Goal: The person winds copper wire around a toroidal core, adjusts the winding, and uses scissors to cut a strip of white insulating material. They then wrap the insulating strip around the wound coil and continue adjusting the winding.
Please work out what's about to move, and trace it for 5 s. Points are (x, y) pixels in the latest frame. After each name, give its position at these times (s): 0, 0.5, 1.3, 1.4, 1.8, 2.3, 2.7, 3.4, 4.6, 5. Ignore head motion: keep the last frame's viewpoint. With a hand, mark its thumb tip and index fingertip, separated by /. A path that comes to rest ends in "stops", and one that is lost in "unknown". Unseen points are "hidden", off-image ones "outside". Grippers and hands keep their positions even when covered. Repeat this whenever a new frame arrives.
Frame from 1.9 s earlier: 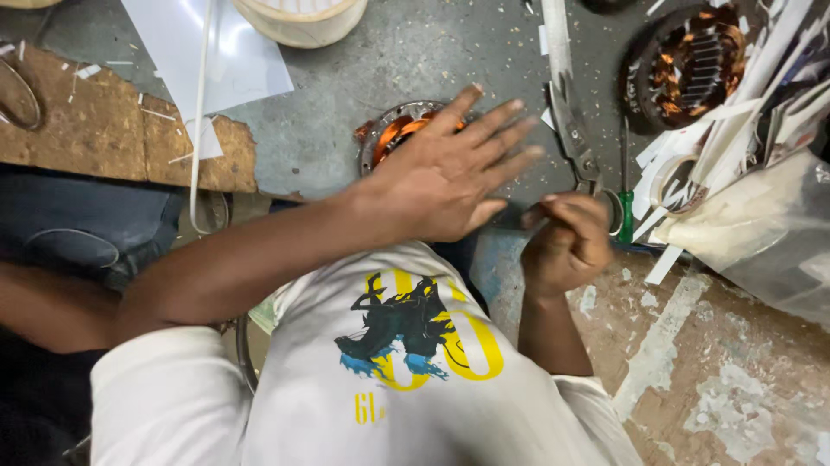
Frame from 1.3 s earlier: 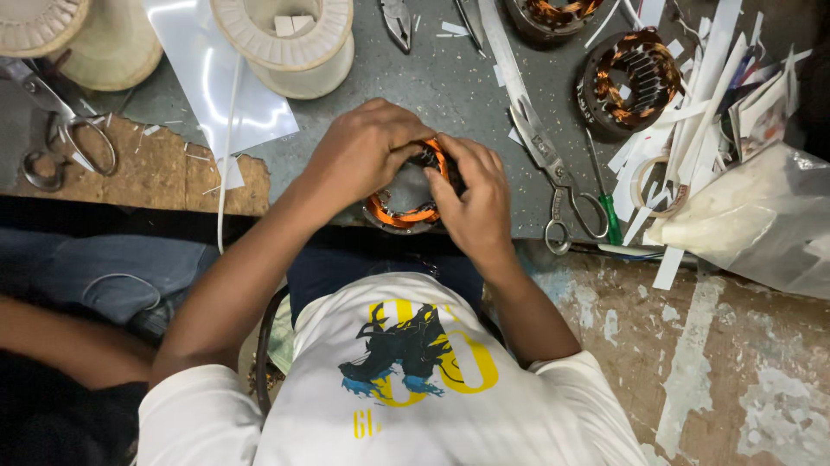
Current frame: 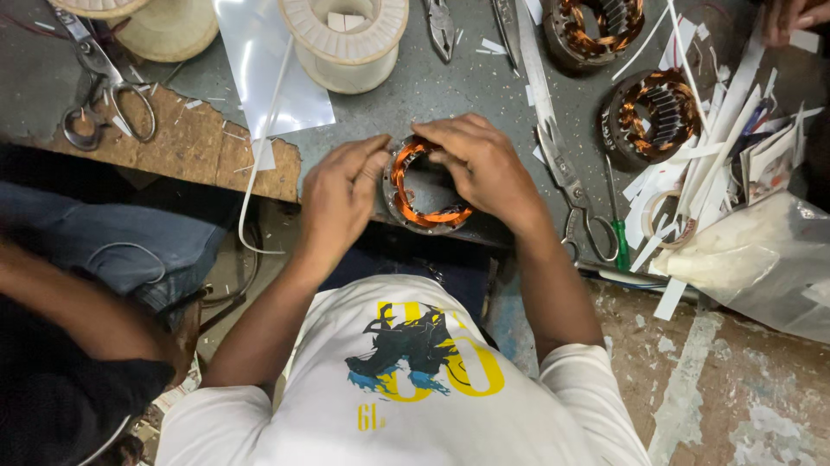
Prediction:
ring core with bright copper winding: (429, 185) (438, 186) (429, 182) (429, 183) (429, 181) (433, 178) (428, 182) (429, 185) (465, 178) (457, 187)
left hand: (392, 163)/(388, 145) (427, 211)/(407, 164) (427, 241)/(418, 220) (426, 239)/(417, 224) (427, 235)/(417, 225) (414, 228)/(425, 220) (446, 245)/(449, 208) (440, 237)/(431, 226) (474, 126)/(479, 83) (440, 157)/(461, 133)
right hand: (432, 156)/(415, 132) (470, 138)/(463, 114) (444, 238)/(440, 216) (444, 236)/(442, 217) (445, 236)/(443, 219) (443, 236)/(444, 215) (461, 231)/(455, 204) (454, 230)/(447, 217) (528, 133)/(523, 119) (462, 157)/(464, 131)

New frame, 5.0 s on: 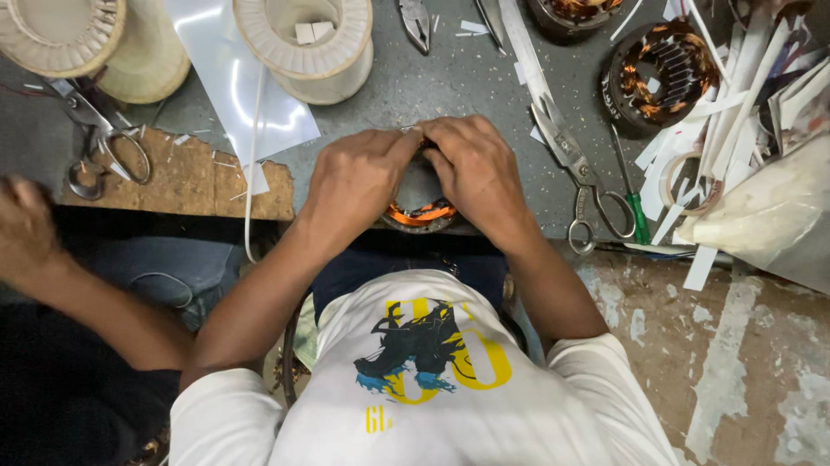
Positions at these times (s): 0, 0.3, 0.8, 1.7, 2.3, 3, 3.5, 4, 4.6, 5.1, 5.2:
ring core with bright copper winding: (419, 185) (422, 182) (418, 179) (380, 136) stops
large steel scissors: (580, 168) (580, 168) (580, 168) (580, 168) (569, 231) (483, 280) (483, 278) (481, 274) (478, 276) stops
white insulating sheet: (246, 91) (246, 91) (246, 91) (300, 1) (480, 113) (492, 139) (496, 149) (495, 152) (492, 165) (505, 176) (500, 176)
left hand: (400, 157)/(417, 129) (401, 160)/(413, 132) (360, 140)/(370, 124) (362, 155)/(342, 142) (476, 234)/(488, 226) (468, 231)/(473, 216) stops
right hand: (427, 153)/(423, 126) (430, 149)/(424, 124) (451, 162)/(457, 130) (551, 206)/(554, 197) (551, 279)/(568, 260) (472, 331)/(476, 322) (470, 328)/(474, 315) (470, 321)/(477, 319) (466, 322)/(474, 320) stops

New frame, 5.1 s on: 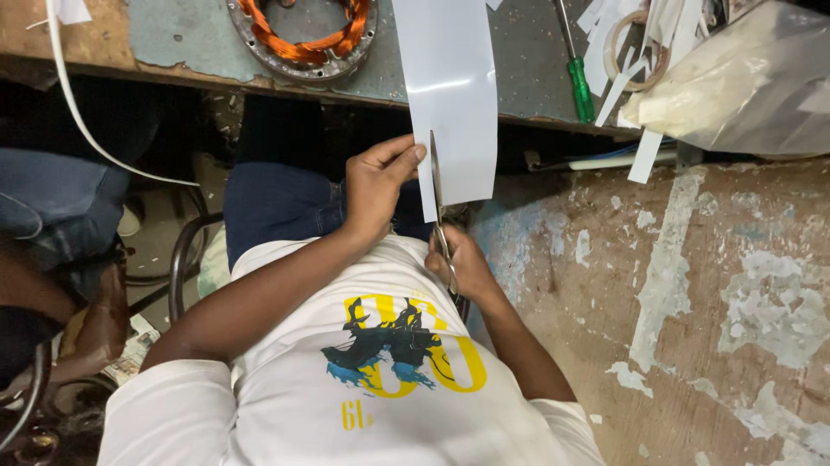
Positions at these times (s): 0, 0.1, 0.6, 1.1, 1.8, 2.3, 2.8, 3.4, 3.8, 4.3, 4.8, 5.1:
large steel scissors: (438, 211) (437, 213) (437, 212) (440, 206) (438, 203) (446, 198) (458, 185) (471, 177) (482, 168) (489, 59) (457, 11) outside
white insulating sheet: (450, 88) (445, 88) (445, 93) (451, 93) (446, 94) (479, 102) (497, 100) (513, 86) (536, 100) outside outside outside
narrow white insulating strip: hidden hidden hidden hidden hidden hidden hidden hidden hidden hidden (401, 52) (418, 37)
left hand: (419, 152)/(423, 138) (418, 146)/(422, 132) (419, 150)/(421, 135) (422, 149)/(425, 133) (415, 132)/(416, 114) (430, 134)/(432, 118) (442, 122)/(443, 102) (456, 96)/(457, 79) (468, 86)/(475, 63) outside outside outside
right hand: (424, 258)/(434, 254) (424, 260)/(433, 258) (423, 255)/(431, 254) (429, 261)/(429, 243) (421, 258)/(430, 248) (430, 251)/(435, 244) (431, 236)/(438, 221) (435, 225)/(446, 223) (445, 214)/(452, 204) (442, 126)/(455, 110) (451, 86)/(457, 66) (462, 46)/outside

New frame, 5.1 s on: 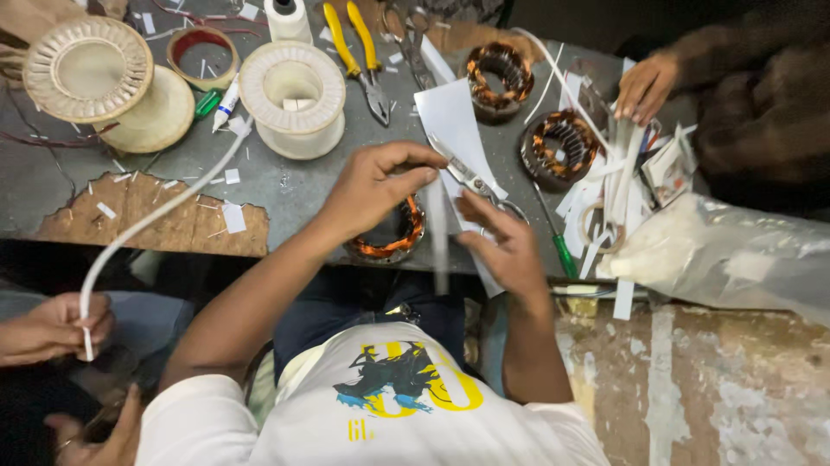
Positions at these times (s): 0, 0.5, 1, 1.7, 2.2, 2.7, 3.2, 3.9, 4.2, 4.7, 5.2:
ring core with bright copper winding: (385, 227) (384, 211) (378, 211) (370, 212) (370, 201) (374, 211) (374, 231) (369, 229) (365, 217) (365, 226) (373, 227)
narrow white insulating strip: (438, 233) (445, 187) (428, 188) (418, 209) (413, 226) (415, 226) (433, 305) (406, 223) (409, 226) (391, 253) (400, 248)
left hand: (428, 178)/(438, 166) (356, 188)/(372, 153) (377, 185)/(378, 170) (396, 213)/(389, 177) (406, 214)/(403, 172) (390, 192)/(406, 164) (378, 213)/(389, 193) (387, 223)/(398, 187) (389, 242)/(398, 195) (370, 201)/(392, 177) (381, 207)/(377, 197)
right hand: (465, 236)/(466, 203) (456, 195)/(451, 178) (430, 186)/(433, 186) (424, 210)/(424, 199) (419, 232)/(421, 227) (416, 234)/(413, 216) (426, 223)/(412, 204) (420, 233)/(418, 222) (417, 235)/(421, 230) (396, 258)/(402, 253) (398, 255)/(405, 250)

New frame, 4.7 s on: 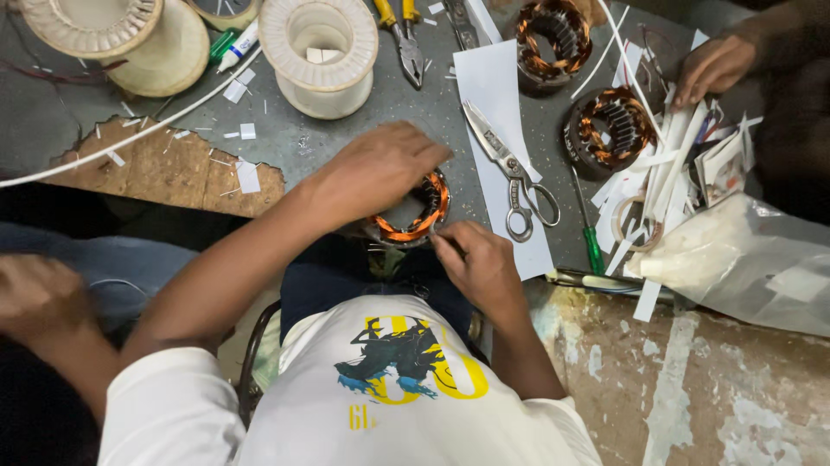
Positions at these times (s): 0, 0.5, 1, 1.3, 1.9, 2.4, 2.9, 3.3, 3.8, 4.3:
ring core with bright copper winding: (406, 205) (412, 204) (410, 201) (410, 200) (425, 197) (421, 196) (417, 205) (409, 204) (403, 194) (409, 199)
narrow white insulating strip: (431, 234) (441, 230) (439, 229) (440, 226) hidden hidden (461, 184) (450, 221) (438, 240) (438, 234)
left hand: (413, 176)/(440, 151) (424, 182)/(419, 170) (427, 181)/(425, 167) (432, 183)/(430, 172) (414, 177)/(413, 137) (430, 155)/(458, 120) (429, 178)/(448, 170) (430, 208)/(451, 175) (436, 236)/(465, 190) (429, 167)/(448, 151)
right hand: (436, 241)/(443, 235) (438, 238)/(446, 233) (439, 236)/(449, 233) (439, 233)/(450, 231) (471, 212)/(465, 180) (474, 217)/(465, 173) (475, 187)/(478, 181) (460, 234)/(462, 222) (431, 252)/(441, 247) (440, 241)/(444, 229)

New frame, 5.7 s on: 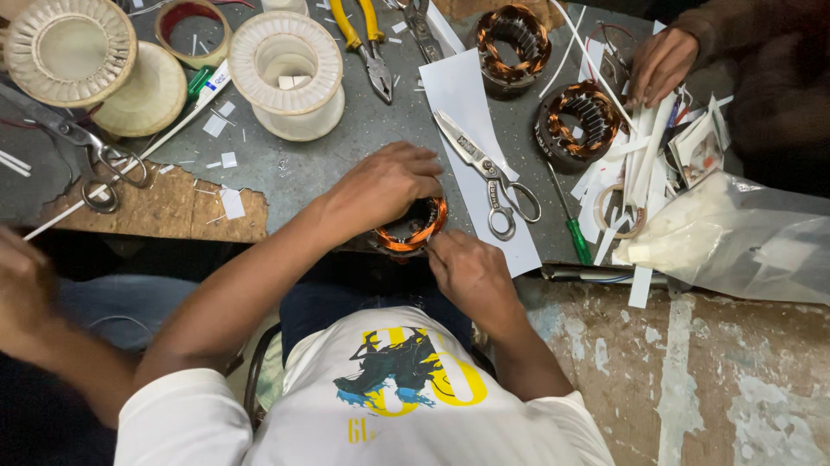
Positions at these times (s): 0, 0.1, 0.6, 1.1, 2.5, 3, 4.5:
narrow white insulating strip: (427, 245) (428, 244) (449, 222) (440, 225) hidden hidden hidden
left hand: (418, 193)/(441, 184) (422, 192)/(443, 179) (413, 205)/(445, 189) (417, 213)/(441, 203) (385, 193)/(383, 147) (371, 249)/(365, 193) (389, 270)/(388, 254)
right hand: (433, 253)/(436, 248) (431, 252)/(434, 246) (457, 228)/(458, 221) (454, 241)/(446, 229) (446, 217)/(451, 189) (443, 249)/(454, 205) (409, 269)/(410, 251)

